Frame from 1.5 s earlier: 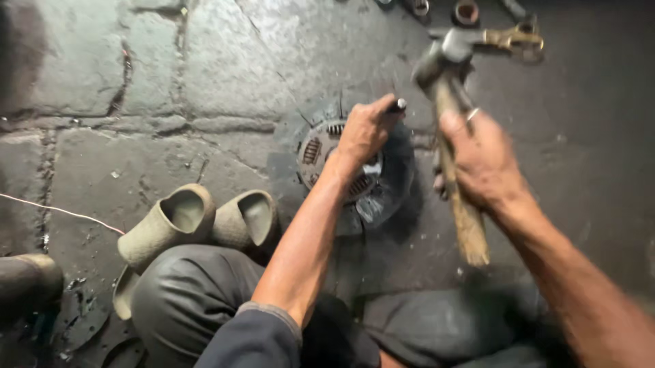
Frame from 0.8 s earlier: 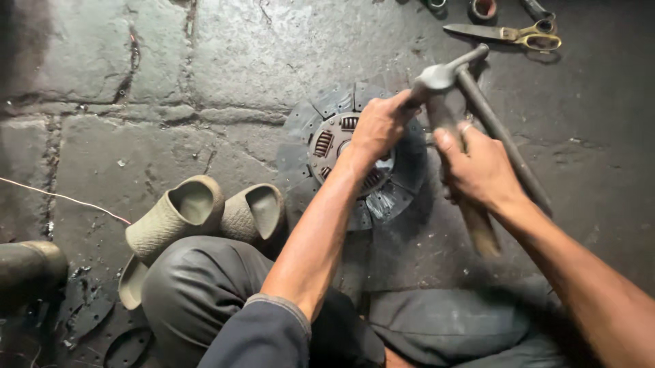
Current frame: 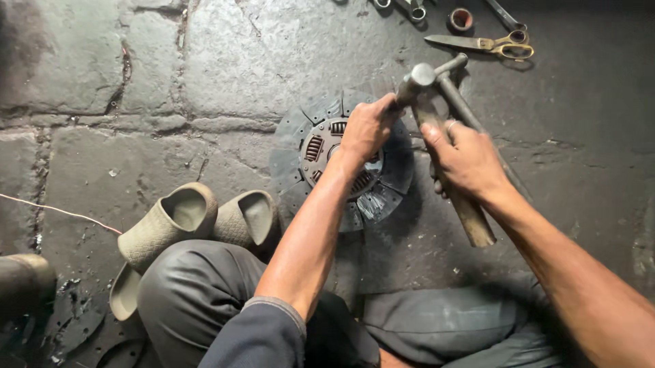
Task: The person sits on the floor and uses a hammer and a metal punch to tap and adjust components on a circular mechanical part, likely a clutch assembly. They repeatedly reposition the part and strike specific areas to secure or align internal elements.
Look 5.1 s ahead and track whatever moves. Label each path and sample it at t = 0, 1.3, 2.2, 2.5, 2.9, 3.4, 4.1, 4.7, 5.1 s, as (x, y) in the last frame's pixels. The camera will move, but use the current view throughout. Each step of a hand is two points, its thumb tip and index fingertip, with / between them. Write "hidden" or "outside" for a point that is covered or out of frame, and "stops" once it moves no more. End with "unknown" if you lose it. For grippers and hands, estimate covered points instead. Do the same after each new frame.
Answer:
wooden-handled hammer: (443, 148) (445, 149) (458, 150) (456, 153) (470, 138) (451, 134) (453, 145) (453, 165) (461, 139)
clutch disc with springs: (343, 160) (340, 147) (341, 140) (342, 140) (339, 140) (339, 139) (339, 137) stops
left hand: (400, 112)/(396, 104) (278, 165)/(277, 173) (289, 156)/(284, 155) (288, 156)/(278, 153) (286, 155)/(278, 154) (285, 151)/(270, 151) (285, 151)/(277, 151) (286, 145)/(273, 147) (287, 150)/(277, 153)
right hand: (428, 126)/(439, 152) (421, 126)/(439, 149) (438, 123)/(449, 152) (436, 128)/(446, 155) (460, 105)/(460, 138) (430, 99)/(452, 119) (436, 119)/(449, 148) (437, 134)/(444, 164) (449, 117)/(454, 143)

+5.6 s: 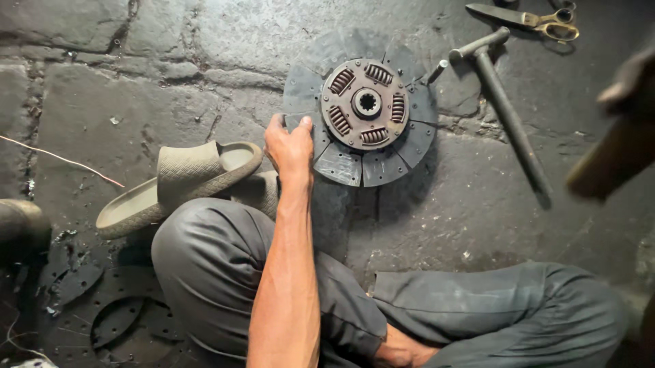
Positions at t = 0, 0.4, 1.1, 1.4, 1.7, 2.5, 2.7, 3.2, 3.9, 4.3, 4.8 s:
wooden-handled hammer: (619, 138) (508, 124) (486, 112) (587, 136) (491, 120) (517, 217) (517, 229) (500, 220) (450, 255) (389, 224) (393, 231)
clutch disc with springs: (364, 106) (365, 108) (364, 111) (364, 112) (368, 113) (362, 117) (362, 117) (361, 122) (325, 161) (317, 154) (308, 159)
slim metal punch: (435, 73) (435, 73) (435, 73) (435, 73) (435, 73) (435, 73) (421, 80) (380, 101) (300, 144) (289, 129) (255, 155)
left hand: (307, 121)/(298, 122) (310, 120)/(298, 122) (309, 122)/(296, 124) (307, 123)/(297, 123) (309, 124)/(292, 124) (323, 116)/(293, 88) (445, 109)/(435, 73) (406, 90)/(400, 90) (300, 152)/(294, 139) (289, 140)/(274, 102) (287, 190)/(261, 74)
right hand: (544, 64)/(548, 80) (495, 97)/(497, 127) (474, 87)/(490, 100) (570, 57)/(556, 77) (481, 103)/(479, 127) (523, 184)/(499, 211) (528, 199)/(502, 223) (511, 194)/(483, 214) (474, 223)/(424, 235) (393, 188)/(364, 214) (396, 200)/(367, 227)

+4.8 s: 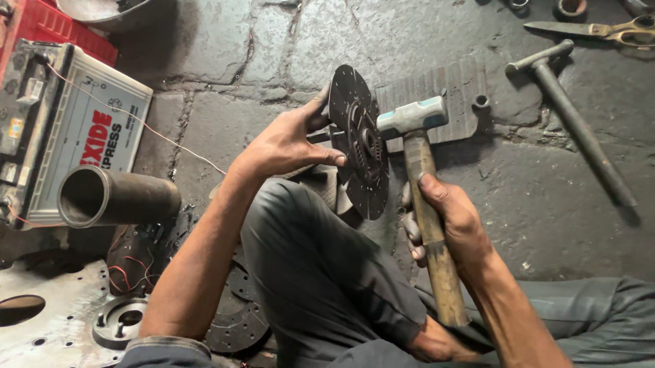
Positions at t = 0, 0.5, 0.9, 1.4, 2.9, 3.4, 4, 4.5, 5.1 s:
wooden-handled hammer: (430, 206) (423, 203) (433, 247) (543, 275) (450, 209) (511, 194) (479, 189) (513, 204) (481, 203)
clutch disc with springs: (360, 142) (359, 144) (356, 159) (367, 126) (420, 105) (419, 102) (418, 105) (417, 105) (407, 91)
slim metal punch: (321, 137) (319, 145) (327, 164) (338, 188) hidden hidden hidden hidden (432, 163)
left hand: (343, 165)/(332, 83) (345, 173)/(325, 86) (349, 98)/(323, 132) (336, 90)/(341, 85) (380, 134)/(380, 138) (381, 130)/(380, 135) (381, 133)/(382, 139) (379, 130)/(383, 132) (385, 91)/(389, 97)
right hand: (432, 177)/(409, 203) (428, 170)/(406, 197) (426, 212)/(414, 235) (541, 240)/(511, 253) (454, 208)/(460, 204) (502, 201)/(503, 211) (498, 189)/(501, 194) (509, 187)/(531, 199) (483, 161)/(494, 158)

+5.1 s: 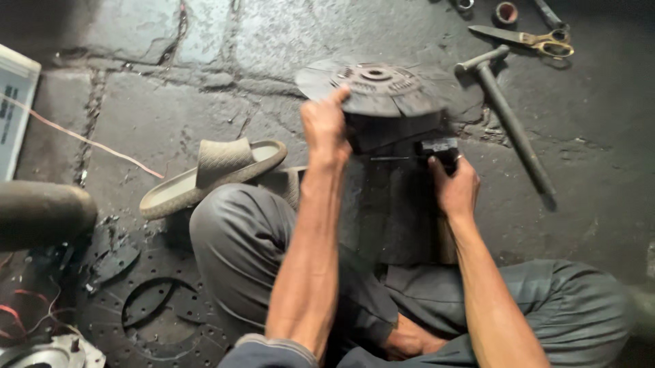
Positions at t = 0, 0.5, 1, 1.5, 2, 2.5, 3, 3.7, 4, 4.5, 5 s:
wooden-handled hammer: (444, 199) (448, 183) stops
clutch disc with springs: (372, 86) (302, 80) (332, 85) (342, 97) (342, 101) (344, 105) (341, 109) (348, 107) (350, 105) stops
slim metal punch: (389, 158) (389, 158) hidden hidden hidden hidden hidden (401, 172) (446, 103) (425, 84) (418, 91)
small metal socket: (444, 91) (443, 90) (410, 101) (410, 101) hidden hidden hidden hidden hidden hidden hidden
left hand: (346, 83)/(349, 91) (319, 35)/(307, 42) (389, 55)/(380, 50) (392, 28)/(347, 49) (285, 62)/(283, 74) (292, 61)/(290, 72) (292, 66)/(285, 78) (299, 63)/(285, 73) (300, 63)/(290, 80) (302, 60)/(289, 70) (303, 58)/(285, 66)
right hand: (435, 156)/(444, 153) (429, 106)/(441, 78) (397, 134)/(393, 123) (350, 149)/(349, 150) (392, 131)/(385, 124) (392, 129)/(387, 123) (402, 148)/(394, 165) (402, 188)/(409, 182) (437, 123)/(442, 115) (422, 102)/(431, 91) (425, 113)/(432, 92)

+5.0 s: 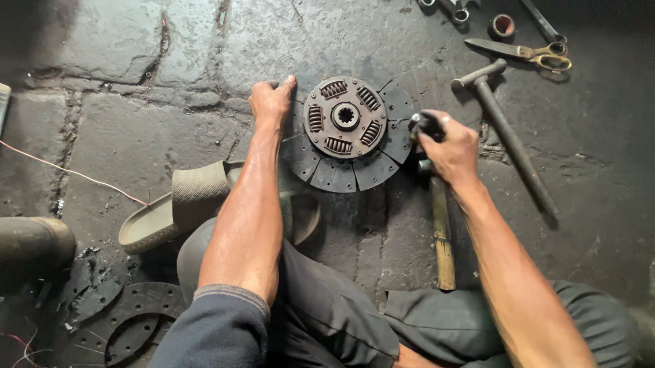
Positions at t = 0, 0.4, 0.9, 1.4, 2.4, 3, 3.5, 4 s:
wooden-handled hammer: (441, 220) (441, 218) (447, 169) (475, 161) (449, 172) (462, 167) (475, 219) hidden
left hand: (293, 74)/(275, 82) (295, 72)/(283, 88) (297, 70)/(285, 87) (300, 70)/(293, 89) (299, 75)/(289, 91) (301, 72)/(290, 91) (296, 78)/(284, 91) (296, 79)/(282, 90)
right hand: (419, 133)/(426, 111) (428, 195)/(451, 194) (427, 144)/(443, 133) (479, 131)/(474, 132) (453, 116)/(439, 148) (478, 99)/(449, 138) (482, 174)/(460, 195) (500, 153)/(494, 165)

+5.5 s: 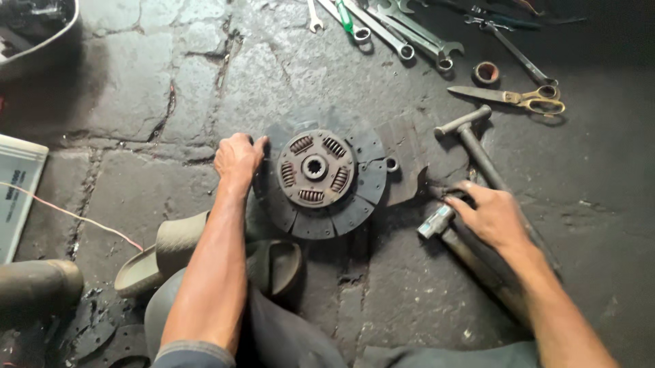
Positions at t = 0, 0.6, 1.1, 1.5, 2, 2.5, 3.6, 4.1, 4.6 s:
small metal socket: (391, 165) (386, 168) (381, 172) (378, 170) (380, 169) (383, 167) (391, 183) stops
silver combination wrench: (381, 31) (381, 31) (373, 40) (367, 47) stops
dark tapered metal punch: hidden hidden hidden (383, 50) (389, 42) (399, 56) (215, 315) (270, 214) hidden
left hand: (266, 139)/(249, 146) (368, 59)/(367, 52) unknown
right hand: (448, 199)/(455, 185) (384, 169)/(385, 152) (385, 181)/(380, 157) (376, 186)/(376, 162) (376, 187)/(378, 164) (376, 184)/(377, 161) (383, 164)/(386, 173) (356, 187)/(360, 194) (356, 200)/(357, 200)

